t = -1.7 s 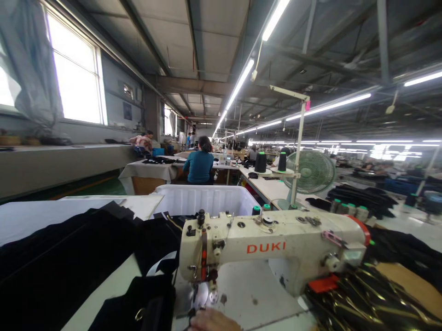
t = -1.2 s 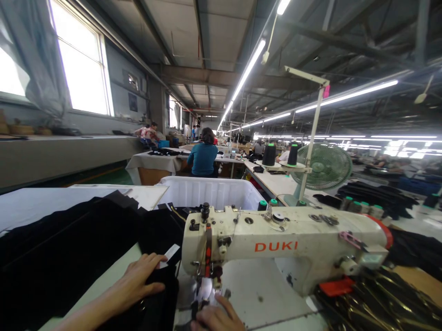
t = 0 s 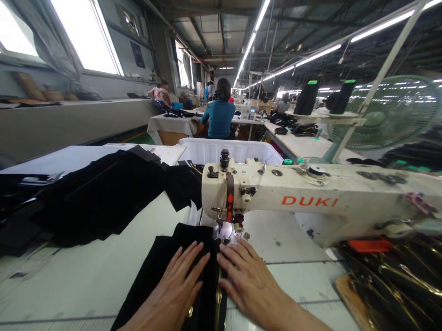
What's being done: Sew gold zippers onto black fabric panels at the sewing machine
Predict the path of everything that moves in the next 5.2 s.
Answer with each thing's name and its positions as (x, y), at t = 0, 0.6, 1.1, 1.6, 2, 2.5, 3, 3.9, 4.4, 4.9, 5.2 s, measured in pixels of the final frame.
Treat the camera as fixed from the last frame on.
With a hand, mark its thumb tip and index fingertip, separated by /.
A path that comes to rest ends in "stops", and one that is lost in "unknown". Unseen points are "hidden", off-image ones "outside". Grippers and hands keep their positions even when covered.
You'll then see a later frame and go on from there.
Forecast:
black fabric panel with leather tab and gold ring: (173, 280) (178, 272) (178, 271) (183, 268) (188, 261) (189, 249) (190, 251) (187, 262) (188, 260) (187, 270) (177, 276)
gold zipper on black tape: (219, 294) (219, 282) (219, 280) (220, 276) (223, 266) hidden hidden (224, 266) (226, 264) (225, 275) (221, 290)
left hand: (196, 282)/(210, 257) (207, 266)/(221, 244) (208, 272)/(220, 244) (206, 270)/(223, 243) (209, 260)/(224, 234) (215, 249)/(220, 240) (214, 256)/(222, 237) (211, 263)/(222, 233) (210, 262)/(222, 233) (211, 268)/(222, 238) outside/(217, 304)
right hand: (221, 280)/(215, 256) (221, 278)/(214, 257) (219, 278)/(215, 258) (224, 258)/(218, 241) (224, 245)/(221, 231) (232, 251)/(223, 246) unknown

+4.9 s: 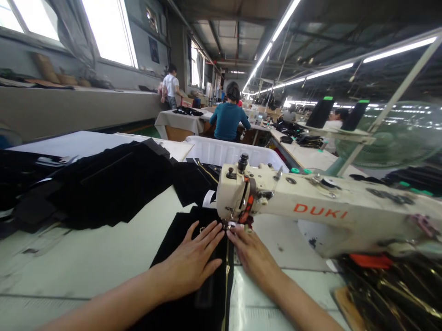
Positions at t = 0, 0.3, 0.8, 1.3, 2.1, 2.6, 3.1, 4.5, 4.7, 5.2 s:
black fabric panel with leather tab and gold ring: (190, 267) (182, 279) (188, 264) (183, 275) (182, 275) (182, 280) (188, 249) (194, 247) (195, 245) (191, 248)
gold zipper on black tape: (229, 276) (227, 289) (251, 258) (230, 298) (229, 301) (228, 289) (227, 258) stops
left hand: (218, 267)/(229, 239) outside/(224, 303) (198, 284)/(205, 280) outside/(225, 318) outside/(228, 322) outside/(237, 323) (218, 302)/(245, 287) (221, 327)/(240, 274) (221, 328)/(240, 276) (225, 326)/(240, 281)
right hand: (242, 251)/(226, 236) outside/(228, 297) (279, 270)/(283, 302) outside outside (252, 278)/(229, 257) (242, 253)/(225, 238) (237, 245)/(236, 245) (241, 240)/(237, 240) (237, 225)/(239, 224)

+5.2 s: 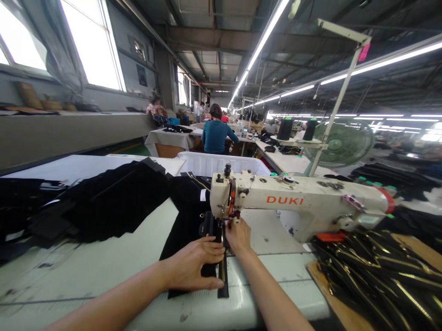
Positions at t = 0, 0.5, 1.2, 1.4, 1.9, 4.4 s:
black fabric panel with leather tab and gold ring: (192, 241) (188, 239) (192, 225) (192, 222) (193, 219) (250, 239)
gold zipper on black tape: (222, 253) (223, 249) (221, 238) (221, 231) (222, 226) (222, 242)
left hand: (222, 291)/(232, 261) (216, 295)/(231, 258) (216, 269)/(226, 238) (216, 263)/(225, 234) (213, 259)/(224, 232) (124, 182)/(124, 184)
right hand: (229, 223)/(230, 223) (230, 227)/(227, 220) (233, 241)/(221, 237) (233, 240)/(221, 237) (233, 242)/(218, 235) (240, 251)/(230, 246)

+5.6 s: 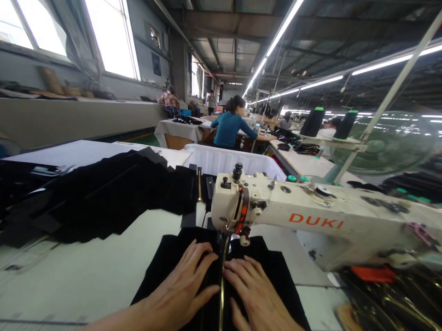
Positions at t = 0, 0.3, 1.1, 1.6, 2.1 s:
black fabric panel with leather tab and gold ring: (266, 285) (266, 283) (262, 290) (260, 293) (263, 300)
gold zipper on black tape: (223, 283) (223, 283) (223, 295) (221, 304) (221, 307)
plain black fabric panel: (178, 280) (176, 281) (174, 287) (173, 291) (172, 296)
left hand: (213, 288)/(220, 262) (216, 307)/(229, 273) (213, 316)/(218, 281) (213, 318)/(217, 277) (216, 320)/(223, 277)
right hand: (234, 301)/(219, 274) (235, 298)/(218, 273) (225, 263)/(219, 251) (213, 266)/(218, 265) (217, 264)/(216, 257)

